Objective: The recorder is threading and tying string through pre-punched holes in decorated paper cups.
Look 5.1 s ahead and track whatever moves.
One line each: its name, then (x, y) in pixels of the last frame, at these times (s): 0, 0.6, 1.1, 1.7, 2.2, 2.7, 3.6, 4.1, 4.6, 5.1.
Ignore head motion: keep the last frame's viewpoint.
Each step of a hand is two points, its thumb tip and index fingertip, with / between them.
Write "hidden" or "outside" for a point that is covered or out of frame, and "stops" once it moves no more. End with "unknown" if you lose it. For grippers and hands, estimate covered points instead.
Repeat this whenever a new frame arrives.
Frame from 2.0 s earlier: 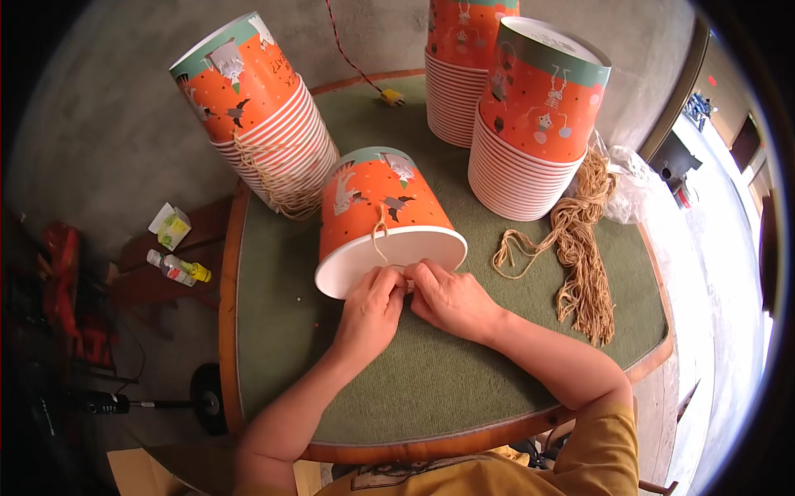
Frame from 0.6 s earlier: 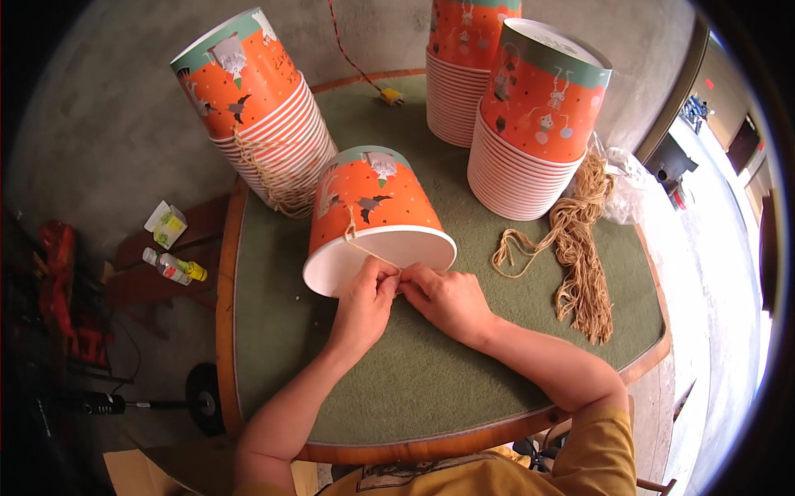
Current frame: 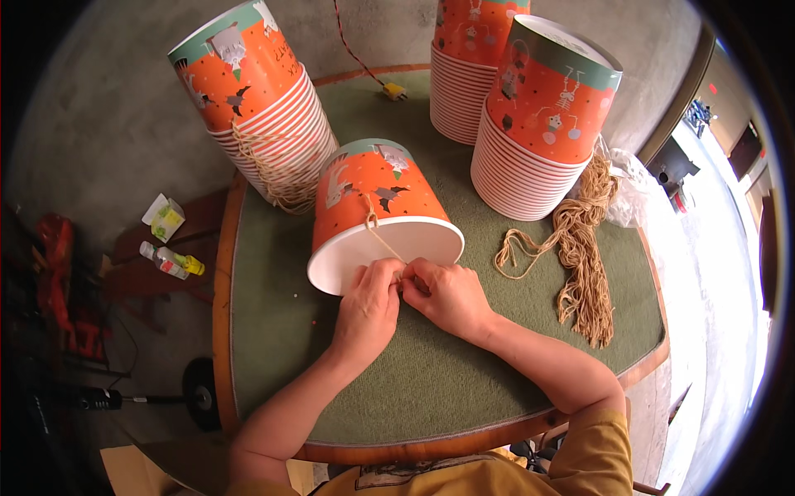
twine cup handle: (381, 241) (390, 239) (381, 242) (369, 247) (378, 244) (384, 242) (384, 242) (373, 247) stops
left hand: (394, 286)/(398, 269) (395, 286)/(398, 275) (394, 284)/(390, 279) (393, 283)/(384, 280) (394, 284)/(387, 281) (385, 297)/(384, 281) (390, 292)/(387, 282) (387, 295)/(385, 285) (386, 287)/(382, 281) (381, 285)/(381, 275)

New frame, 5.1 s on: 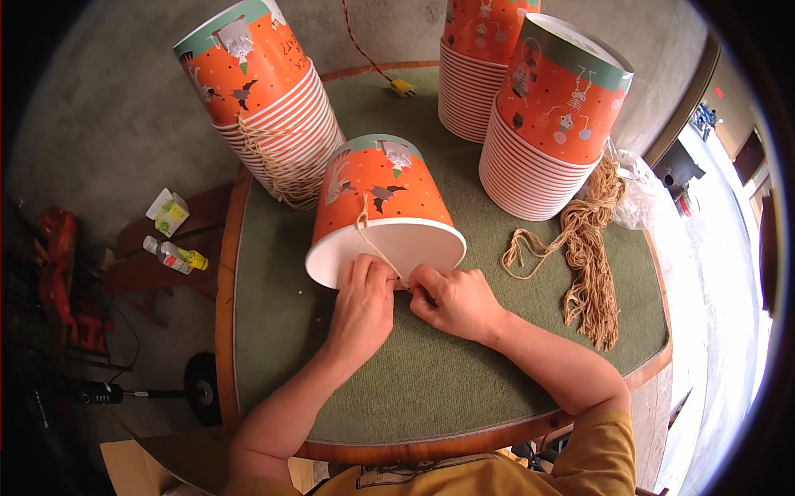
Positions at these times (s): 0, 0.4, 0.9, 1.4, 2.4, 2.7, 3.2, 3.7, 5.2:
orange Halloween paper cup: (384, 212) (384, 212) (384, 212) (383, 212) (379, 213) (382, 212) (378, 213) (362, 211) (392, 218)
twine cup handle: (376, 249) (378, 248) (377, 250) (374, 252) (357, 260) (365, 257) (362, 258) (346, 259) (418, 210)
left hand: (387, 283)/(387, 273) (392, 292)/(391, 276) (388, 289)/(389, 275) (384, 290)/(384, 270) (383, 293)/(386, 278) (392, 295)/(390, 279) (383, 294)/(385, 271) (377, 290)/(378, 270) (381, 238)/(404, 215)
right hand: (418, 295)/(424, 285) (418, 294)/(421, 284) (418, 295)/(421, 284) (420, 296)/(419, 286) (417, 303)/(417, 295) (415, 298)/(419, 287) (417, 303)/(420, 294) (414, 311)/(415, 302) (455, 227)/(457, 219)

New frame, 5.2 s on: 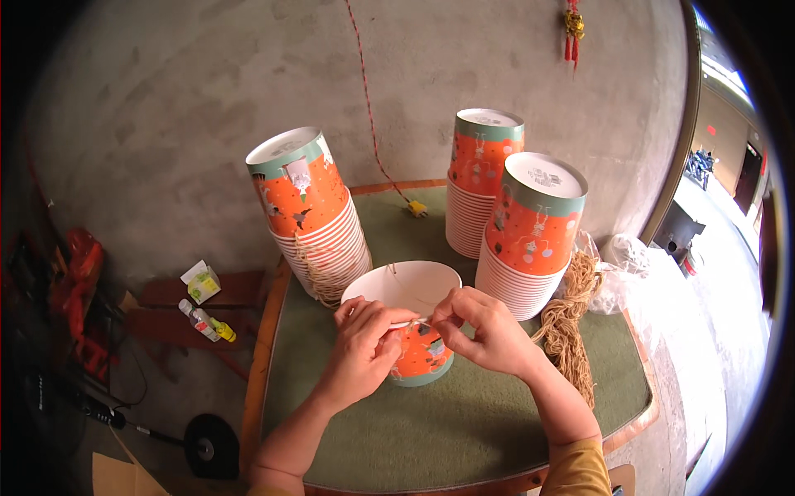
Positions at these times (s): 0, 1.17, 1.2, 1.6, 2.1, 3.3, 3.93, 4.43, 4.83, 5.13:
orange Halloween paper cup: (402, 322) (399, 323) (399, 323) (399, 323) (399, 322) (372, 353) (345, 320) (298, 245) (263, 134) (274, 144)
twine cup handle: (420, 317) (412, 325) (412, 326) (411, 325) (420, 305) (405, 313) (310, 258) (321, 181) (334, 118) (332, 132)
left hand: (394, 335)/(411, 321) (408, 342)/(405, 332) (408, 342)/(405, 333) (401, 342)/(404, 331) (405, 340)/(408, 327) (345, 312)/(344, 296) (274, 273)/(283, 272) (202, 233)/(228, 226) (195, 169)/(217, 144) (225, 163)/(238, 154)
right hand: (445, 329)/(446, 323) (437, 357)/(432, 340) (437, 357)/(431, 341) (436, 352)/(432, 339) (434, 356)/(433, 345) (440, 357)/(446, 342) (407, 320)/(400, 321) (371, 203)/(363, 215) (342, 124)/(335, 139) (341, 144)/(331, 153)

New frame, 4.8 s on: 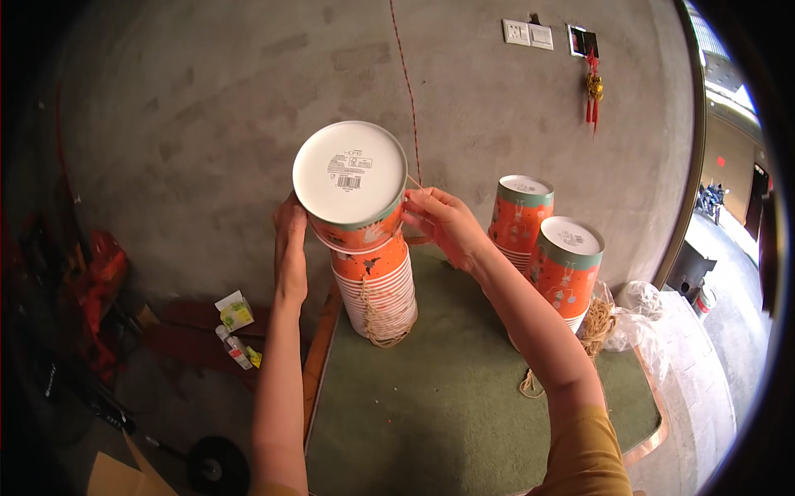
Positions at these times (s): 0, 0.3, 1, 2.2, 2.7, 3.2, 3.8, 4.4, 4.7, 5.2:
orange Halloween paper cup: (352, 188) (351, 196) (362, 219) (363, 229) stops
twine cup handle: (412, 184) (403, 193) (393, 250) (370, 291) stops
orange Halloween paper cup: (565, 265) (565, 265) (565, 265) (565, 265) (565, 265) (567, 268) (568, 265) (562, 235) (455, 318) (463, 316)
left hand: (281, 209)/(298, 188) (301, 207)/(309, 198) (325, 230)/(321, 219) (362, 327)/(359, 326) (510, 371)/(507, 341) (523, 344)/(513, 310) (511, 338)/(515, 307) (503, 343)/(495, 312) (418, 373)/(407, 356) (429, 387)/(433, 366)
right hand: (418, 190)/(408, 200) (410, 204)/(399, 210) (397, 255)/(391, 264) (431, 348)/(421, 340) (564, 280)/(574, 249) (571, 277)/(577, 259) (575, 275)/(580, 256) (601, 288)/(620, 275) (500, 327)/(500, 320) (475, 359)/(468, 366)

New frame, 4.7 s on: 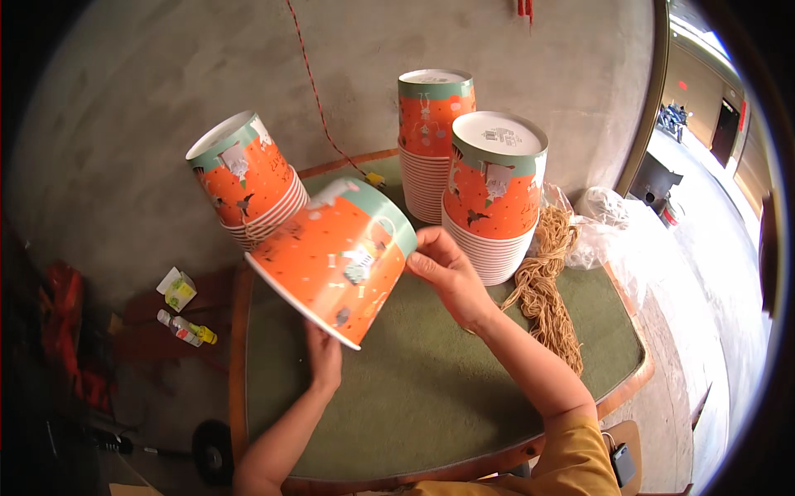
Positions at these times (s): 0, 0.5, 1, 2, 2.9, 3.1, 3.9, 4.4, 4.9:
orange Halloween paper cup: (338, 258) (370, 249) (382, 255) (382, 255) (382, 255) (382, 255) (382, 255) (395, 265) (362, 264)
loose twine strands: (502, 306) (502, 306) (476, 321) (460, 347) (465, 330) (466, 328) (431, 366) stops
left hand: (347, 318)/(334, 300) (354, 337)/(351, 312) outside (365, 361)/(367, 335) (377, 335)/(371, 306) (367, 328)/(366, 307) (355, 306)/(358, 280) (339, 298)/(341, 295) (307, 300)/(312, 279)
right hand: (417, 257)/(417, 247) (407, 294)/(403, 303) (467, 301)/(471, 299) (373, 432)/(374, 413) (369, 312)/(364, 315) (370, 315)/(372, 319) (405, 374)/(399, 362) outside (387, 387)/(390, 385)

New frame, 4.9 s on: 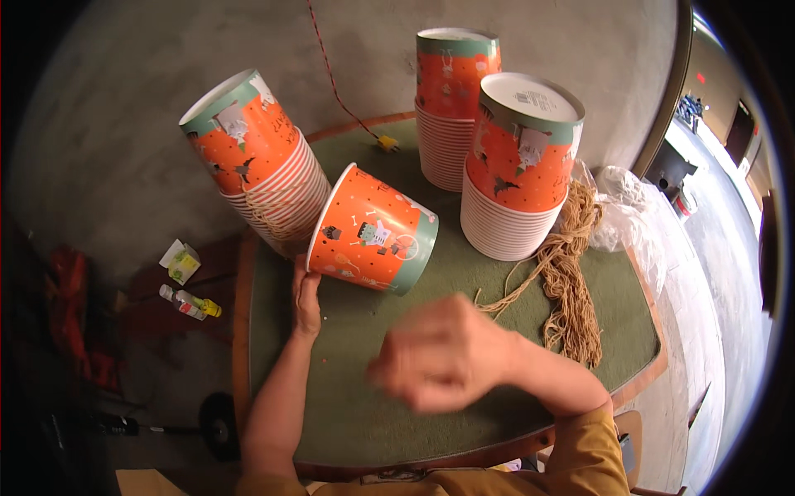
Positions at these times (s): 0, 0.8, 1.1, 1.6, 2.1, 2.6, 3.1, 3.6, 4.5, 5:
orange Halloween paper cup: (371, 232) (388, 241) (389, 240) (385, 240) (387, 238) (385, 236) stops
left hand: (311, 271)/(316, 248) (334, 283)/(342, 273) (338, 283)/(346, 277) (343, 281)/(345, 275) (347, 276)/(349, 271) (350, 278)/(348, 270) (358, 276)/(354, 270) stops
right hand: (403, 379)/(406, 376) (421, 310)/(420, 291) (424, 305)/(423, 278) (426, 301)/(425, 279) (422, 299)/(434, 287) (427, 297)/(434, 283) (425, 295)/(435, 283) (430, 289)/(439, 281) (434, 281)/(444, 278) (426, 291)/(438, 281)

